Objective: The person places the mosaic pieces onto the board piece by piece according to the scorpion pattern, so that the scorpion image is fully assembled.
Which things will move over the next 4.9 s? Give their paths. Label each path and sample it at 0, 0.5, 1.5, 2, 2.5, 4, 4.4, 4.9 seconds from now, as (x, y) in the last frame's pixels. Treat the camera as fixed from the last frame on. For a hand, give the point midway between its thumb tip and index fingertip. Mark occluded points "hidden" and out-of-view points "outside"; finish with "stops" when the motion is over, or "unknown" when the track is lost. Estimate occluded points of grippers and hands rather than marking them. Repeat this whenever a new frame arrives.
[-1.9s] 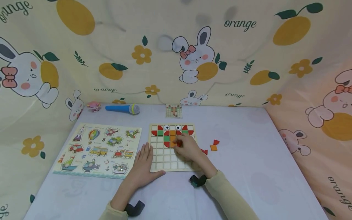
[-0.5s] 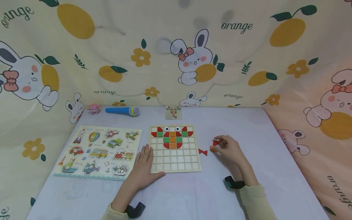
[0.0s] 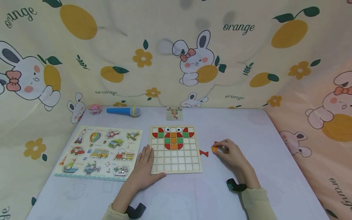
orange square tile: (215, 149) (214, 148) (174, 152) stops
right hand: (216, 150) (215, 148) (176, 153) (176, 153) (175, 154) (220, 144) stops

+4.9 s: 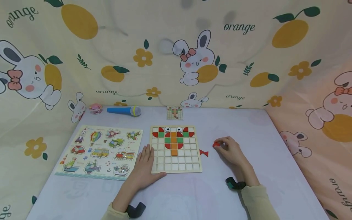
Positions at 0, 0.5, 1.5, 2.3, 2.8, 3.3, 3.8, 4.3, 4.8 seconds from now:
red quarter-circle tile: (217, 144) (198, 144) (175, 158) (176, 157) (176, 158) (176, 157) (177, 153) (176, 159) (175, 157)
right hand: (218, 144) (200, 145) (177, 160) (177, 159) (177, 159) (178, 159) (178, 154) (177, 155) (178, 159)

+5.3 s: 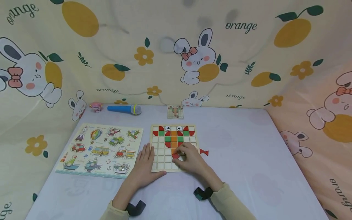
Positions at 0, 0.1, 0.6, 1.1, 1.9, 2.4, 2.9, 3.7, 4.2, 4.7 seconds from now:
right hand: (177, 158) (177, 158) (177, 157) (177, 159) (178, 159) (179, 157) (203, 148) (208, 152) (204, 153) (204, 154)

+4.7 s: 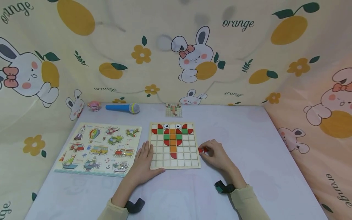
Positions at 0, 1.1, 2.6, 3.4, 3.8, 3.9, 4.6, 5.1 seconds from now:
red triangle tile: (201, 150) (181, 156) stops
right hand: (202, 151) (183, 155) (183, 156) (183, 158) (183, 157) (183, 157) (186, 153) (209, 151)

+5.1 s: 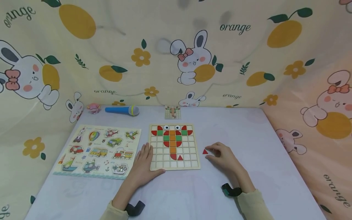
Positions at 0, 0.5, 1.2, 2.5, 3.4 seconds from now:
red triangle tile: (205, 152) (205, 152) (186, 154) (181, 161) hidden
right hand: (209, 153) (207, 152) (187, 155) (185, 162) unknown

